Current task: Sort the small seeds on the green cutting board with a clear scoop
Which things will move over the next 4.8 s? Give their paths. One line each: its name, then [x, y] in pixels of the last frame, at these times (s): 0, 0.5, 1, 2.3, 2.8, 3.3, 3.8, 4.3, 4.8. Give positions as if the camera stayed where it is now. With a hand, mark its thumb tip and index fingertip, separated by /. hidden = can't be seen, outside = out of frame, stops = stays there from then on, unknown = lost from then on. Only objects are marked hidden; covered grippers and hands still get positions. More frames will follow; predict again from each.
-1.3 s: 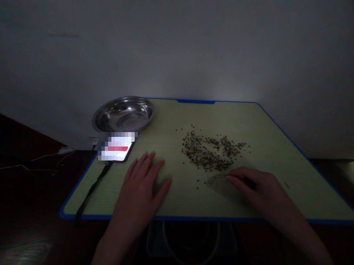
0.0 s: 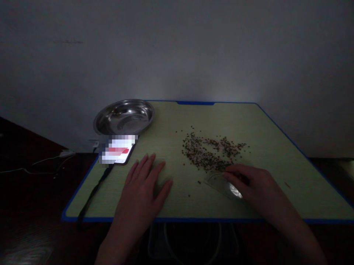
clear plastic protractor scoop: [223, 184] [197, 195] [197, 210] [250, 178] [249, 187] [244, 188] [230, 193] [218, 208] [234, 183]
left hand: [169, 181]/[164, 165] [168, 181]/[164, 165] [167, 180]/[165, 165] [159, 178]/[163, 165] stops
right hand: [224, 174]/[221, 177] [196, 183]/[194, 188] [197, 201]/[198, 207] [256, 172]/[252, 178] [255, 179]/[252, 186] [247, 176]/[242, 182] [232, 182]/[228, 187] [220, 197]/[219, 205] [235, 171]/[232, 176]

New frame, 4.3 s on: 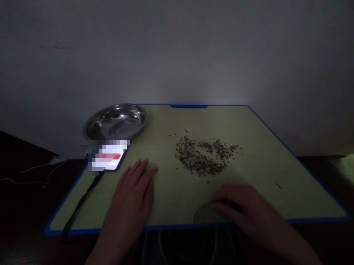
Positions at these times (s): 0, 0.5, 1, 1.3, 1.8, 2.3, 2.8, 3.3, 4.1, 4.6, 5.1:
clear plastic protractor scoop: [211, 213] [227, 187] [221, 193] [221, 187] [210, 196] [210, 202] [201, 168] [182, 124] [173, 128] [161, 144] [166, 171]
left hand: [152, 184]/[157, 171] [152, 184]/[157, 171] [152, 184]/[157, 172] [152, 184]/[157, 171] [152, 184]/[157, 171] [152, 183]/[157, 172] [152, 184]/[158, 172] [149, 185]/[157, 173] [149, 185]/[157, 173] [140, 184]/[141, 164] [134, 184]/[137, 165]
right hand: [213, 202]/[212, 210] [228, 174]/[225, 179] [226, 181]/[223, 187] [225, 175]/[222, 180] [211, 184]/[209, 190] [212, 195]/[210, 203] [201, 161]/[204, 167] [182, 118]/[183, 122] [169, 123]/[172, 123] [161, 138]/[160, 139] [160, 166]/[160, 167]

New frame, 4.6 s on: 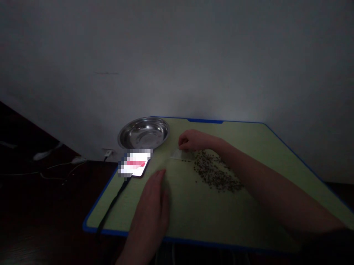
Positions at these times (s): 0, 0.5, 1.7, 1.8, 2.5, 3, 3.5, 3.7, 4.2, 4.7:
clear plastic protractor scoop: [181, 154] [187, 182] [214, 208] [211, 208] [223, 214] [241, 203] [229, 210] [230, 205] [215, 208] [219, 232]
left hand: [165, 191]/[165, 172] [162, 190]/[162, 172] [173, 193]/[175, 179] [173, 193]/[175, 179] [176, 193]/[177, 181] [177, 194]/[177, 181] [177, 194]/[177, 182] stops
right hand: [181, 148]/[180, 150] [183, 175]/[181, 176] [216, 198]/[215, 202] [212, 199]/[210, 202] [226, 206]/[223, 210] [242, 193]/[239, 197] [231, 199]/[229, 203] [232, 196]/[229, 199] [218, 198]/[216, 201] [217, 221]/[217, 226]

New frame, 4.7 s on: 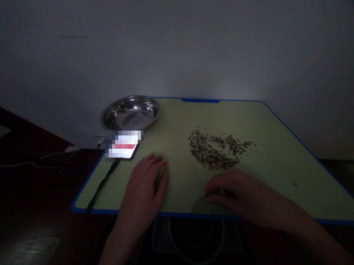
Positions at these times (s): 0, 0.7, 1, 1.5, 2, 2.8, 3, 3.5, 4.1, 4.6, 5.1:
clear plastic protractor scoop: [209, 205] [218, 169] [226, 147] [232, 130] [233, 138] [232, 165] [229, 163] [250, 180] [239, 172] [236, 170] [214, 175]
pile of small dark and white seeds: [217, 150] [217, 149] [215, 144] [216, 141] [218, 144] stops
right hand: [208, 196]/[207, 200] [221, 160]/[219, 163] [229, 141]/[230, 143] [235, 122]/[235, 125] [239, 134]/[238, 136] [233, 155]/[232, 159] [229, 153]/[228, 158] [252, 169]/[250, 175] [241, 161]/[238, 166] [239, 158]/[235, 162] [215, 165]/[213, 168]

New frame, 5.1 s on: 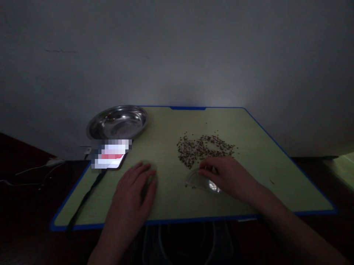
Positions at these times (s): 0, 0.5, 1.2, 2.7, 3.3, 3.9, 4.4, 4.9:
clear plastic protractor scoop: [201, 180] [193, 206] [151, 222] [207, 192] [201, 210] [205, 200] [245, 168] [241, 175]
left hand: [156, 183]/[157, 174] [156, 183]/[157, 173] [125, 181]/[128, 176] [143, 181]/[146, 178] [143, 180]/[146, 179] [140, 181]/[142, 178] unknown
right hand: [201, 170]/[200, 173] [190, 197]/[189, 200] [162, 213]/[159, 222] [210, 186]/[206, 189] [200, 199]/[196, 204] [207, 195]/[200, 198] [249, 160]/[244, 161] [246, 167]/[239, 168]

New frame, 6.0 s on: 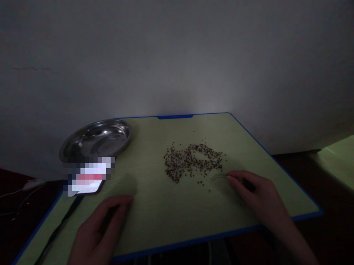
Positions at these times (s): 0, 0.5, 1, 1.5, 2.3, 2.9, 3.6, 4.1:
clear plastic protractor scoop: [226, 185] [218, 184] [195, 199] [191, 219] [198, 184] [195, 190] [199, 185] [195, 184]
right hand: [230, 177]/[226, 178] [219, 173]/[215, 173] [197, 187]/[195, 189] [192, 209]/[191, 214] [200, 173]/[199, 176] [195, 179]/[198, 186] [198, 175]/[200, 181] [193, 175]/[195, 181]

